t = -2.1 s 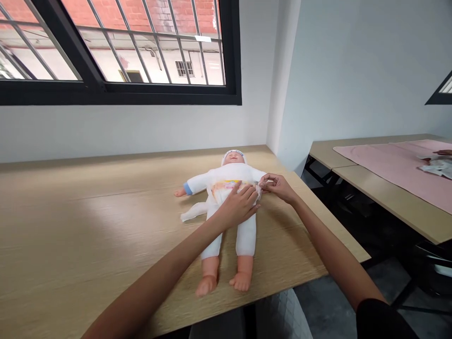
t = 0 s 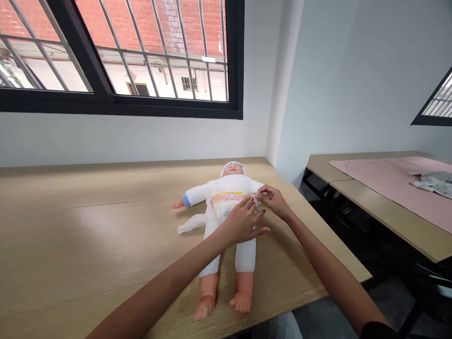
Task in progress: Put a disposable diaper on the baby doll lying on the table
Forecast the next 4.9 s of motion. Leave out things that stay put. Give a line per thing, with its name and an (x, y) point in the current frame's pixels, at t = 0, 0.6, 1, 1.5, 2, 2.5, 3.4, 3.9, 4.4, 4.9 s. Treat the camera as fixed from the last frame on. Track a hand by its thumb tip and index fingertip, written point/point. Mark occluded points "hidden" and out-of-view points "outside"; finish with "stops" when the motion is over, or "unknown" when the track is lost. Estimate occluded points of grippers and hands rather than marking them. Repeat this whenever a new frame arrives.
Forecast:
white patterned disposable diaper: (227, 206) (230, 207) (230, 208) (227, 207) (227, 207) (224, 205) (235, 210) (232, 210) (225, 211) (223, 216)
left hand: (270, 229)/(265, 211) (275, 237)/(265, 218) (275, 236)/(263, 221) (269, 222)/(258, 206) (267, 221)/(257, 205) (261, 216)/(254, 200) (213, 201)/(211, 205) unknown
right hand: (257, 196)/(258, 196) (257, 192)/(260, 192) (250, 197)/(253, 194) (258, 190)/(261, 190) (260, 192)/(262, 191) (259, 195)/(261, 195) (262, 192)/(264, 193) (260, 194)/(257, 197) (224, 202)/(227, 202) (204, 208)/(205, 201)

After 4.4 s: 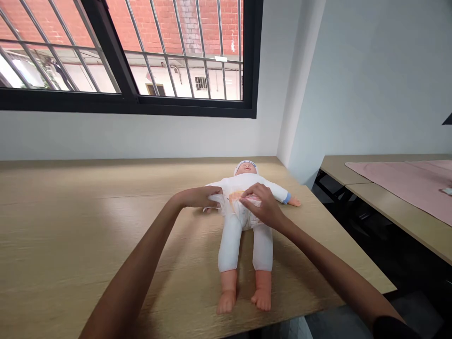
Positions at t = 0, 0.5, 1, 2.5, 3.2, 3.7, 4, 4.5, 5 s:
white patterned disposable diaper: (241, 209) (239, 214) (252, 211) (251, 208) (248, 208) (249, 210) stops
left hand: (219, 207)/(220, 204) (215, 203)/(219, 194) (216, 197)/(220, 186) (245, 197)/(241, 191) (243, 201)/(234, 193) (247, 204)/(230, 198) (245, 200)/(228, 201) (245, 198)/(239, 200) (243, 193)/(238, 199)
right hand: (241, 199)/(243, 200) (221, 205)/(221, 198) (215, 208)/(213, 196) (257, 207)/(251, 188) (259, 197)/(258, 192) (258, 199)/(259, 198) (259, 196)/(261, 199) (257, 199)/(255, 197) (263, 198)/(264, 200)

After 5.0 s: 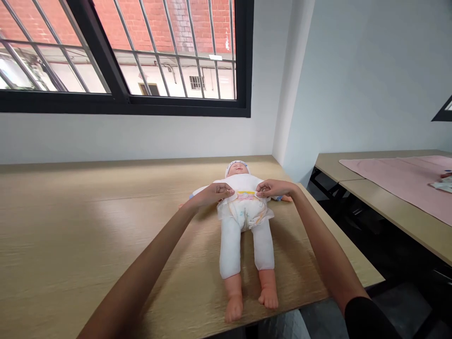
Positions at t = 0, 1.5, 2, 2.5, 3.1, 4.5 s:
left hand: (236, 192)/(232, 198) (242, 194)/(232, 202) (240, 193)/(236, 193) (243, 199)/(242, 197) (243, 196)/(239, 199) (245, 196)/(240, 199)
right hand: (256, 197)/(258, 199) (243, 193)/(239, 187) (249, 188)/(243, 180) (247, 196)/(233, 191) (243, 196)/(235, 185) (242, 198)/(237, 182)

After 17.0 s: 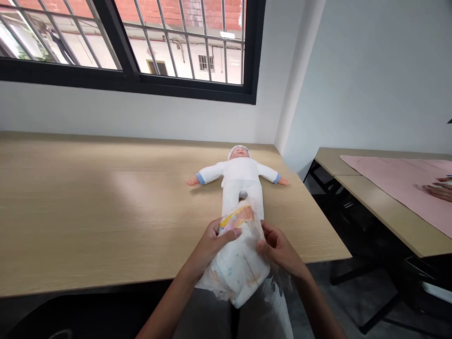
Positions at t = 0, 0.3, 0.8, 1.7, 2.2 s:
white patterned disposable diaper: (239, 254) (242, 250) (243, 245) (249, 248) (248, 248)
left hand: (244, 231)/(240, 227) (239, 226)/(239, 222) (221, 221)/(223, 219) (221, 223)/(215, 228) unknown
right hand: (258, 242)/(248, 227) (259, 228)/(256, 223) (267, 223)/(264, 220) (279, 220)/(271, 215) (283, 221)/(276, 214)

